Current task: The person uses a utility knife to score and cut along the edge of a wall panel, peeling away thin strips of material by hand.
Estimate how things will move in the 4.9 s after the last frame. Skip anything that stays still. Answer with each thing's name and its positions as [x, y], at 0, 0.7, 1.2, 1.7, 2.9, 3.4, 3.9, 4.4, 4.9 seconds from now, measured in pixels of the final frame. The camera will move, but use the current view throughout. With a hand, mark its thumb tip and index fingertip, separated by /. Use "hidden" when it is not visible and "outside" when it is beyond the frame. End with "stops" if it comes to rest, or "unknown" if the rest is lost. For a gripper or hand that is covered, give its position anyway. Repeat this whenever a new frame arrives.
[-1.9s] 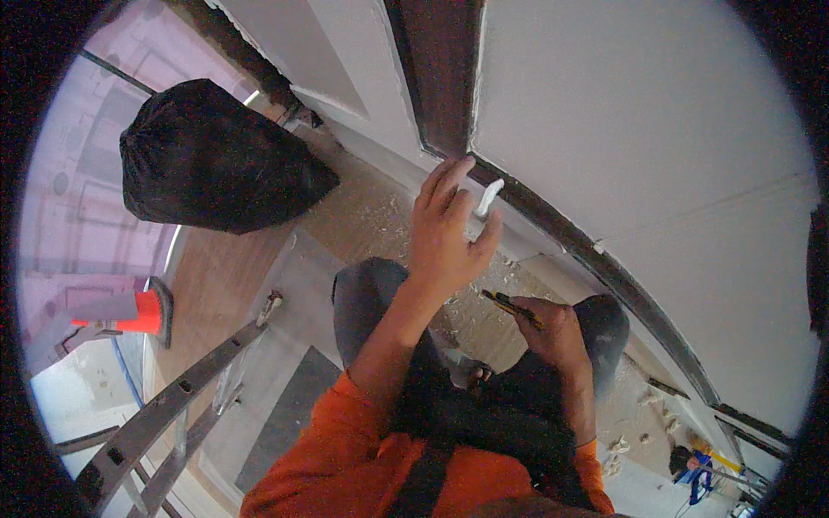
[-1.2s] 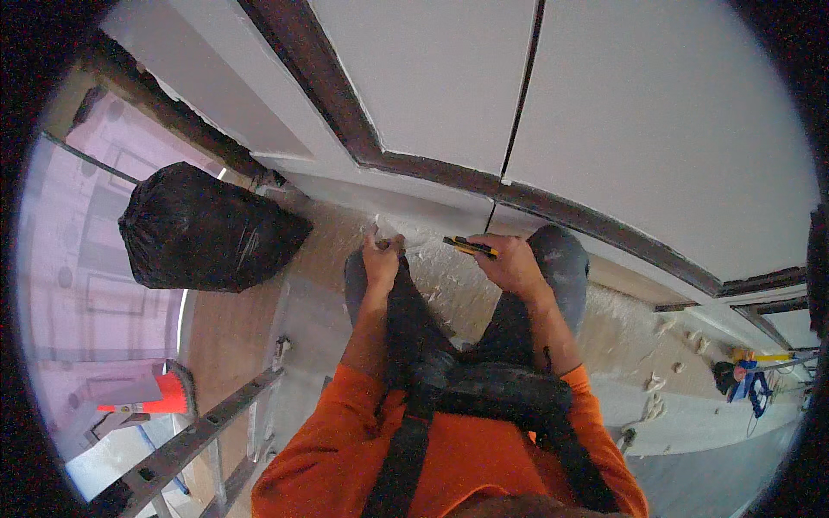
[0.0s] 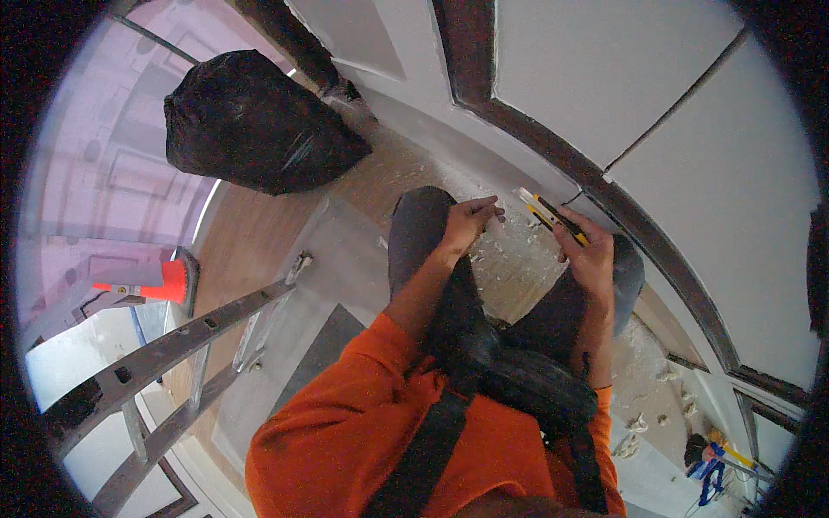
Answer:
yellow and black utility knife: [554, 218] [562, 213] [505, 236] [499, 226] [515, 220] [502, 234] [519, 242] [511, 257] [645, 369]
white strip of masking tape: [496, 218] [486, 227] [485, 242] [478, 237] hidden [487, 251] [506, 251] [500, 246] hidden
left hand: [493, 206]/[494, 200] [475, 209]/[487, 205] [491, 240]/[499, 239] [474, 230]/[485, 230] [477, 223]/[486, 227] [484, 242]/[498, 242] [492, 250]/[502, 251] [496, 250]/[505, 241] [496, 237]/[503, 240]
right hand: [555, 228]/[557, 213] [556, 229]/[555, 211] [501, 251]/[520, 241] [496, 245]/[505, 231] [506, 243]/[514, 228] [501, 256]/[513, 235] [514, 262]/[522, 246] [520, 269]/[518, 246] [631, 366]/[626, 375]

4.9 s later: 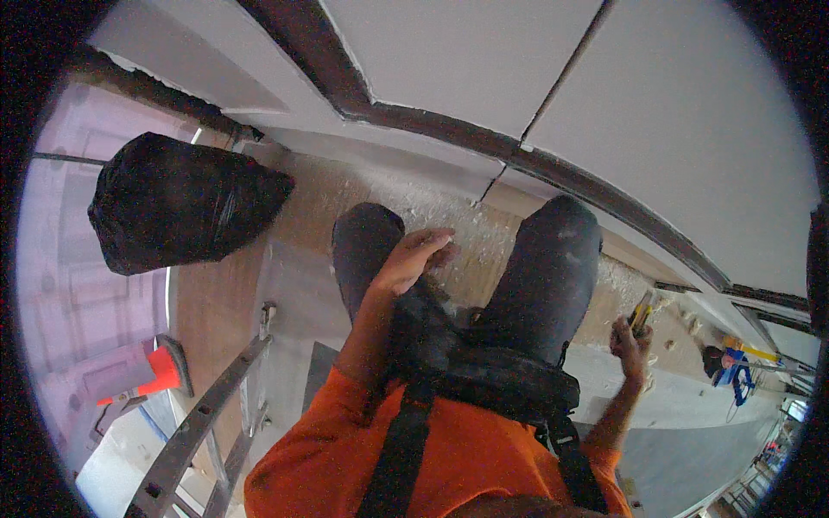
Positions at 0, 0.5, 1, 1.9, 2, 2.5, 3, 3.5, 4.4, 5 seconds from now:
yellow and black utility knife: [639, 317] [674, 349] [583, 253] [533, 214] [534, 214] [535, 212] [531, 212] [534, 215] [524, 220] [531, 216]
thin white strip of masking tape: hidden hidden [497, 160] [436, 136] [441, 138] [440, 149] [375, 125] [365, 139] [350, 122] [427, 159]
left hand: [444, 235]/[453, 235] [476, 188]/[478, 193] [488, 151]/[488, 160] [427, 127]/[431, 136] [427, 130]/[430, 136] [424, 143]/[427, 140] [366, 117]/[371, 127] [362, 141]/[366, 145] [347, 123]/[348, 124] [429, 131]/[430, 143]
right hand: [622, 318]/[620, 328] [669, 339]/[666, 337] [558, 244]/[558, 241] [512, 207]/[514, 208] [513, 206]/[514, 207] [513, 206]/[516, 206] [510, 209]/[512, 208] [513, 211]/[514, 209] [501, 217]/[501, 218] [509, 212]/[507, 215]

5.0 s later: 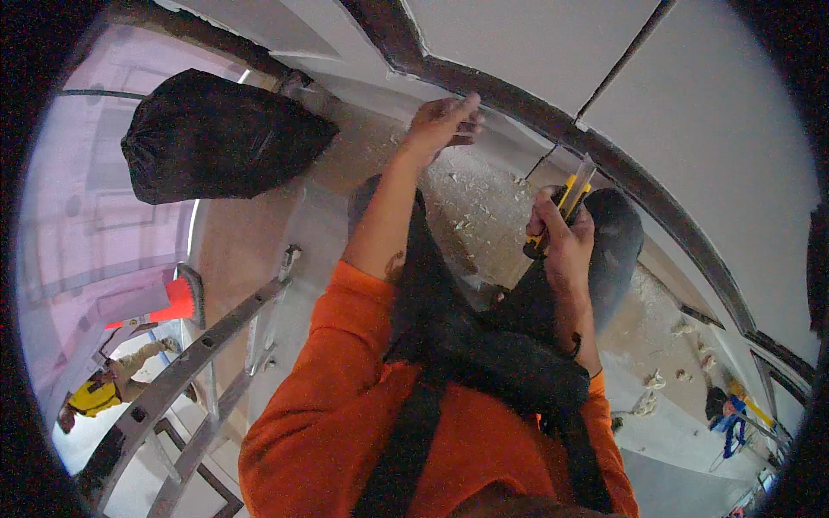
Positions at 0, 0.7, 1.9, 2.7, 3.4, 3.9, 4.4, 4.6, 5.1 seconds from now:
yellow and black utility knife: [565, 205] [563, 204] [552, 203] [469, 114] [540, 127] [652, 166] [426, 83] [410, 85] [379, 54]
thin white strip of masking tape: [466, 127] [474, 114] [401, 81] [390, 78] [370, 84] [394, 114] [394, 101] [401, 98] [414, 91]
left hand: [471, 98]/[471, 111] [465, 108]/[470, 109] [399, 74]/[399, 76] [389, 74]/[388, 74] [378, 81]/[382, 83] [386, 97]/[398, 100] [404, 84]/[411, 86] [415, 90]/[408, 84] [422, 83]/[409, 81]
right hand: [542, 196]/[541, 199] [540, 195]/[539, 196] [527, 200]/[527, 195] [462, 126]/[470, 113] [505, 131]/[507, 120] [607, 144]/[612, 133] [413, 88]/[420, 79] [413, 87]/[401, 69] [391, 62]/[367, 50]

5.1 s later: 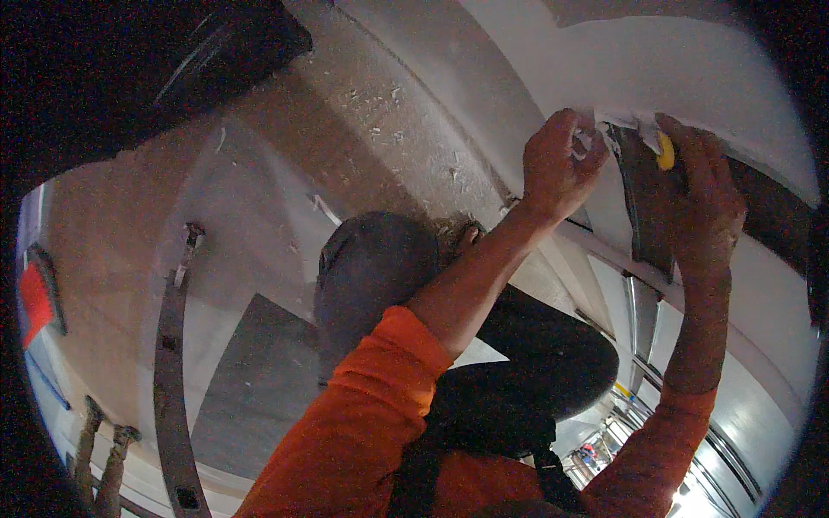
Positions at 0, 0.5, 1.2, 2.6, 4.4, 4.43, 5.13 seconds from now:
yellow and black utility knife: [665, 150] [675, 103] [600, 202] [548, 143] [511, 150] [521, 150] [562, 158]
thin white strip of masking tape: [582, 140] [586, 132] [555, 102] hidden hidden hidden hidden
left hand: [598, 143]/[588, 126] [610, 132]/[593, 119] [583, 112]/[569, 98] [613, 124]/[595, 97] [605, 126]/[591, 95] [603, 123]/[588, 94] [598, 122]/[584, 101]
right hand: [659, 165]/[658, 122] [698, 127]/[687, 86] [607, 182]/[597, 169] [574, 145]/[543, 111] [523, 154]/[496, 136] [532, 155]/[507, 138] [573, 121]/[567, 135]

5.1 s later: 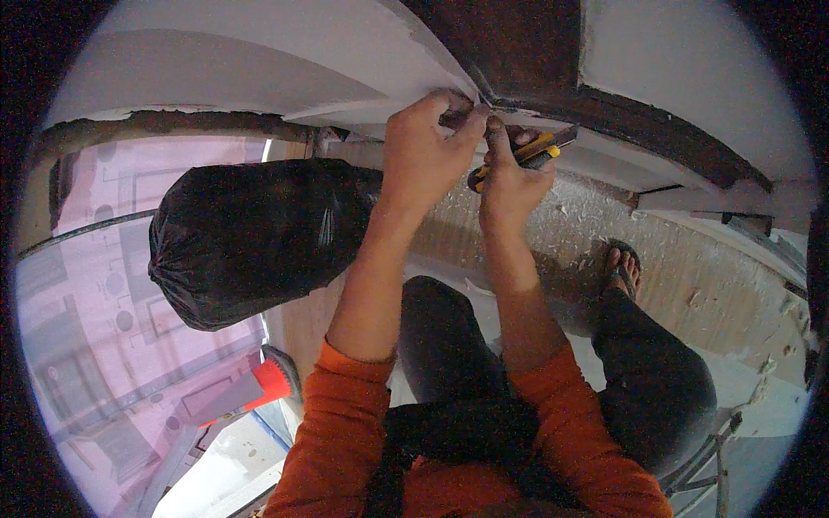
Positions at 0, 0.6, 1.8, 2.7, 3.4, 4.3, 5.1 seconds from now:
yellow and black utility knife: [525, 155] [546, 173] [618, 189] [666, 216] [669, 261] [617, 146] [584, 207]
left hand: [481, 115]/[466, 111] [492, 127]/[486, 133] [539, 123]/[546, 131] [536, 128]/[537, 115] [483, 77]/[444, 100] [460, 86]/[442, 74] [485, 106]/[468, 100]
right hand: [494, 124]/[510, 135] [515, 137]/[535, 147] [591, 147]/[610, 162] [669, 178]/[670, 174] [658, 213]/[661, 214] [551, 162]/[565, 141] [547, 211]/[563, 175]

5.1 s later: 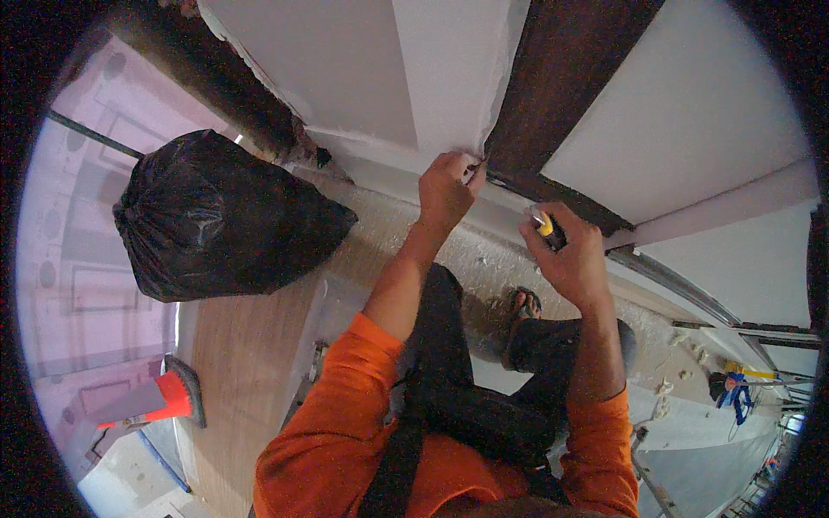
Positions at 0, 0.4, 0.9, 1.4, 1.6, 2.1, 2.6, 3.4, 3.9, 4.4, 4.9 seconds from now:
left hand: [482, 168]/[473, 161] [473, 168]/[467, 160] [466, 167]/[459, 159] [488, 144]/[468, 134] [483, 141]/[471, 135] [478, 137]/[470, 131] [496, 116]/[481, 114] [493, 111]/[484, 105] [497, 97]/[481, 92] [488, 81]/[475, 79] [510, 44]/[492, 33]
right hand: [528, 228]/[537, 212] [535, 249]/[540, 222] [552, 241]/[558, 222] [553, 234]/[558, 214] [548, 235]/[554, 215] [549, 233]/[553, 211] [551, 230]/[554, 208] [546, 234]/[550, 214] [554, 231]/[560, 213] stops

